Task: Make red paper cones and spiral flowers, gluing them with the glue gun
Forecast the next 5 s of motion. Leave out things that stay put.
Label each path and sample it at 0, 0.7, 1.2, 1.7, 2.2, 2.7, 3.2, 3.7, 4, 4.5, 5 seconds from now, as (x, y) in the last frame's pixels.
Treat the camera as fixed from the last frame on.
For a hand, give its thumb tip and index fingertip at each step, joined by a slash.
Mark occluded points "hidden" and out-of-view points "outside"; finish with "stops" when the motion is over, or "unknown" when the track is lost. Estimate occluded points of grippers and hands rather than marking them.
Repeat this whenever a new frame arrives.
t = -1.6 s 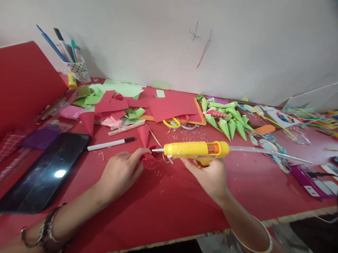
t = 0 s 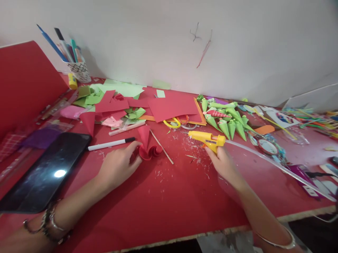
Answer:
red paper spiral flower: (150, 152) (151, 152) (150, 153) (150, 153) (149, 156) (151, 160) (150, 158) (152, 163) stops
left hand: (138, 153)/(139, 148) (141, 156)/(138, 151) (142, 156)/(142, 146) (141, 155)/(141, 146) (140, 156)/(141, 146) (140, 155)/(142, 146) (139, 156)/(141, 148) (145, 164)/(145, 158) (145, 163)/(143, 158) (147, 167)/(147, 161) (146, 164)/(143, 163)
right hand: (206, 147)/(205, 145) (217, 164)/(223, 157) (164, 161)/(161, 148) (159, 160)/(158, 160) (162, 164)/(151, 164) (164, 162)/(152, 161) (161, 163)/(159, 164) (157, 167)/(156, 168) (157, 168)/(156, 169) (156, 169)/(156, 171) (157, 169)/(158, 171)

